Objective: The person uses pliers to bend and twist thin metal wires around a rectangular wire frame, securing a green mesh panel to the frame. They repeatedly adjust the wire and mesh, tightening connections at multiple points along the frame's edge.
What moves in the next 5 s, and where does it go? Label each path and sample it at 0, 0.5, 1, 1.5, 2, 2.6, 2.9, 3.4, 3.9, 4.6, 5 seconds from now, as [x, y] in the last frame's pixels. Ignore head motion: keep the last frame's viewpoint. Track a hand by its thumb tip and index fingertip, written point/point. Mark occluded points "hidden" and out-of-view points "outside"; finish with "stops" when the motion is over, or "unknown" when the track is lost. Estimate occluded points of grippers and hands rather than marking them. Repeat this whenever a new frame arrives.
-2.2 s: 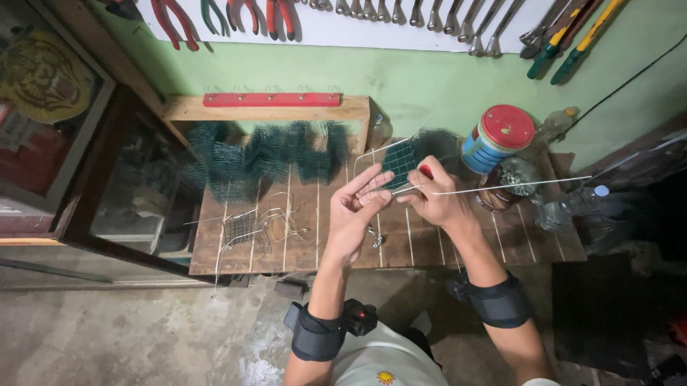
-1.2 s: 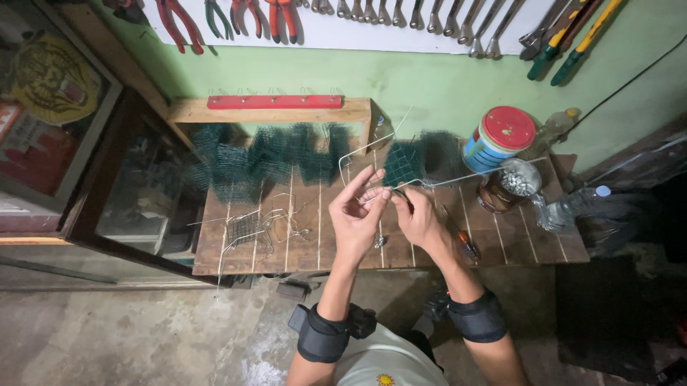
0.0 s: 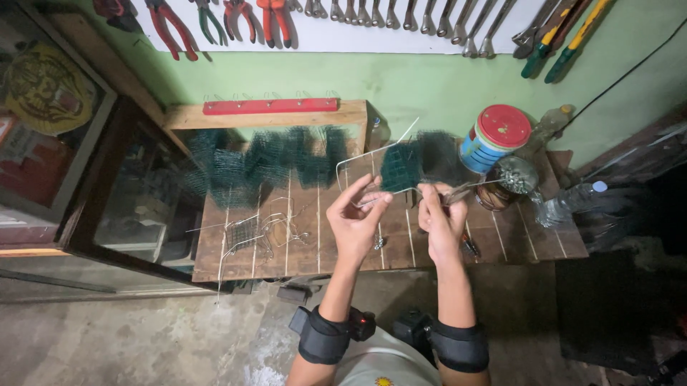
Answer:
bent wire frame with mesh panel: [374, 174] [383, 177] [406, 177] [422, 183] [454, 187] [482, 195] [489, 196] [487, 193] [489, 179] [488, 166] [485, 161]
red-handled pliers: [451, 198] [449, 205] [470, 205] [481, 196] [510, 194] [537, 183] [547, 183] [545, 180] [527, 191] [532, 177] [524, 188]
left hand: [386, 199]/[370, 175] [395, 203]/[381, 174] [406, 195]/[388, 165] [410, 178]/[405, 163] [443, 179]/[444, 170] [466, 185]/[469, 180] [478, 193]/[476, 187] [463, 182]/[459, 182] [462, 184]/[451, 189] [478, 194]/[474, 179] [479, 190]/[469, 170]
right hand: [427, 188]/[421, 193] [426, 198]/[420, 193] [444, 197]/[440, 194] [460, 192]/[456, 191] [489, 190]/[483, 191] [517, 180]/[513, 185] [525, 179]/[521, 186] [524, 176]/[518, 168] [501, 189]/[504, 195] [513, 168]/[501, 176] [505, 180]/[490, 187]

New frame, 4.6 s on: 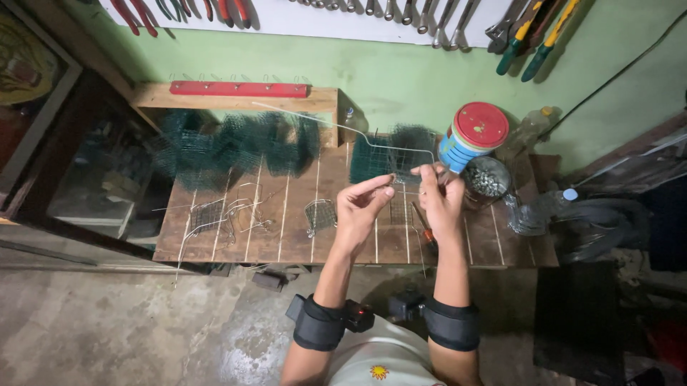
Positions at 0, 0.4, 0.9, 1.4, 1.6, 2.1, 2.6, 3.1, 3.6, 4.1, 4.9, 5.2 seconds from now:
bent wire frame with mesh panel: [403, 165] [400, 160] [406, 162] [388, 152] [393, 153] [396, 154] [405, 159] [397, 158] [406, 171] [415, 182] [401, 167] [396, 161]
red-handled pliers: [443, 179] [437, 190] [443, 189] [400, 190] [396, 191] [395, 191] [398, 188] [393, 189] [421, 196] [422, 202] [403, 200] [395, 193]
left hand: [391, 193]/[390, 177] [391, 188]/[384, 168] [388, 189]/[393, 172] [378, 180]/[374, 160] [383, 182]/[380, 162] [385, 182]/[382, 163] [386, 189]/[394, 170] [385, 184]/[385, 165] [391, 195]/[395, 175] [393, 204]/[400, 183] [390, 195]/[389, 173] [388, 191]/[387, 171]
right hand: [425, 169]/[416, 176] [417, 180]/[407, 187] [425, 178]/[414, 187] [402, 192]/[393, 196] [398, 191]/[388, 205] [397, 189]/[386, 210] [401, 188]/[388, 209] [396, 192]/[394, 196] [401, 197]/[412, 189] [400, 206]/[412, 196] [398, 196]/[397, 193] [397, 194]/[389, 190]

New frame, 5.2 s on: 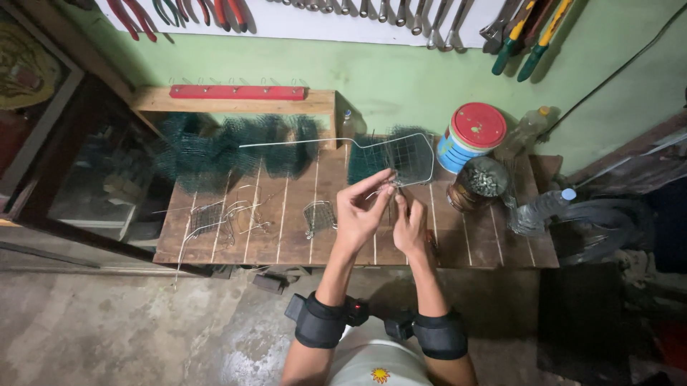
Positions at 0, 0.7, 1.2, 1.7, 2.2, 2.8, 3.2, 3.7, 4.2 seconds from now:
bent wire frame with mesh panel: [398, 161] [390, 159] [392, 167] [401, 170] [395, 162] [401, 165] [394, 165] [377, 164] [339, 147]
red-handled pliers: [397, 193] [388, 190] [419, 179] [422, 175] [411, 192] [395, 196] [388, 194] [373, 187] [393, 169]
left hand: [389, 190]/[389, 171] [379, 186]/[380, 170] [377, 192]/[377, 166] [382, 194]/[383, 169] [386, 193]/[381, 168] [385, 196]/[386, 187] [375, 197]/[380, 186] [359, 189]/[362, 175] [334, 170]/[330, 154]
right hand: [399, 194]/[391, 190] [394, 194]/[387, 216] [390, 199]/[407, 180] [393, 199]/[411, 180] [393, 194]/[410, 187] [397, 197]/[393, 194] [392, 201]/[390, 207] [378, 190]/[368, 209] [372, 169]/[370, 170]

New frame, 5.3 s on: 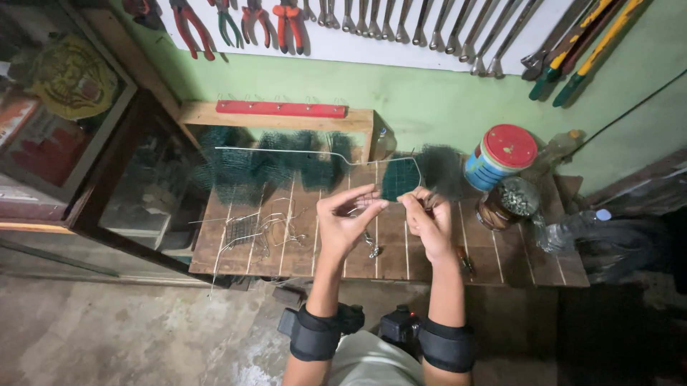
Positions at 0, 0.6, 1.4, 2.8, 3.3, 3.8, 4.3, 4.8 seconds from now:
left hand: [383, 206]/[374, 185] [371, 211]/[368, 179] [377, 216]/[375, 192] [369, 206]/[365, 198] [371, 213]/[366, 196] [366, 210]/[365, 201] [366, 211]/[365, 202] [376, 219]/[370, 188]

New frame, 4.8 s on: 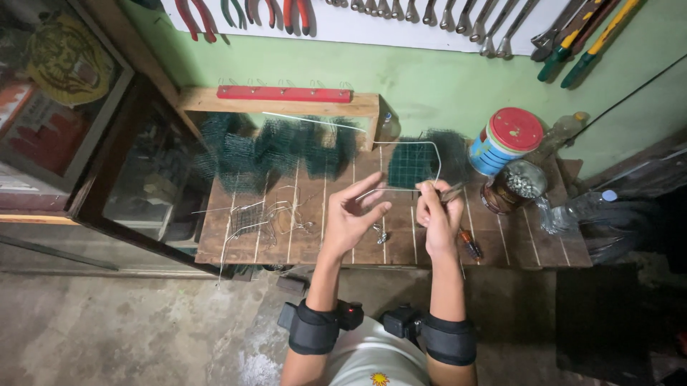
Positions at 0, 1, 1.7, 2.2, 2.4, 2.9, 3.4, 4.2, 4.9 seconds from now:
bent wire frame with mesh panel: [406, 166] [413, 163] [408, 165] [408, 165] [407, 163] [405, 163] [410, 159] [407, 143] [400, 115]
red-handled pliers: [448, 194] [450, 191] [446, 194] [445, 195] [441, 194] [437, 195] [438, 194] [430, 185] [441, 165]
left hand: [388, 205]/[381, 174] [385, 194]/[385, 177] [381, 192]/[377, 188] [378, 188]/[372, 190] [376, 184]/[361, 199] [373, 183]/[354, 199] [372, 181]/[360, 165] [381, 162]/[372, 145] [385, 130]/[379, 121]
right hand: [426, 185]/[420, 190] [430, 182]/[424, 189] [426, 184]/[418, 188] [424, 184]/[417, 187] [421, 184]/[414, 187] [417, 185]/[409, 189] [416, 185]/[411, 188] [414, 174]/[405, 178] [431, 149]/[423, 153]

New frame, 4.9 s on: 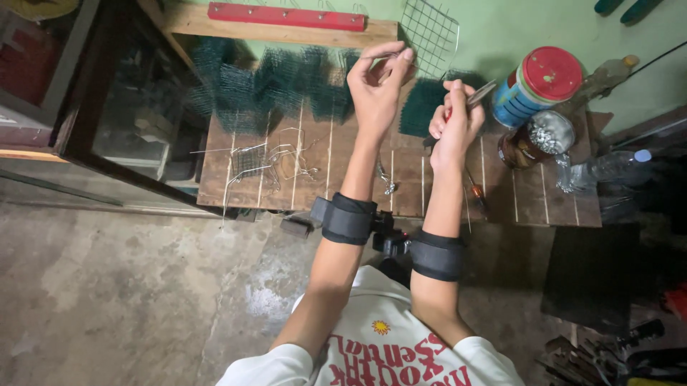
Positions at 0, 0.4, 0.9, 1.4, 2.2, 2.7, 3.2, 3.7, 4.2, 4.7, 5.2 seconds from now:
bent wire frame with mesh panel: [428, 38] [417, 26] [369, 19] [379, 30] [390, 39] [401, 32] [431, 53] [469, 89] [458, 98] [469, 96] [472, 103]
red-handled pliers: [468, 103] [482, 104] [504, 103] [488, 97] [497, 110] [488, 109] [481, 103] [489, 126] [493, 136] [503, 139] [504, 142]
left hand: [408, 56]/[402, 44] [396, 59]/[391, 51] [355, 41]/[349, 35] [364, 45]/[358, 38] [366, 57]/[357, 52] [382, 53]/[374, 46] [408, 72]/[402, 68] [432, 114]/[426, 100] [422, 117]/[419, 116] [433, 123]/[428, 114] [437, 123]/[430, 120]
right hand: [459, 83]/[448, 88] [478, 83]/[466, 88] [505, 82]/[493, 86] [482, 78]/[471, 85] [492, 91]/[481, 97] [479, 91]/[468, 98] [466, 94]/[456, 95] [469, 118]/[459, 116] [473, 127]/[463, 127] [482, 130]/[472, 131] [483, 134]/[472, 135]

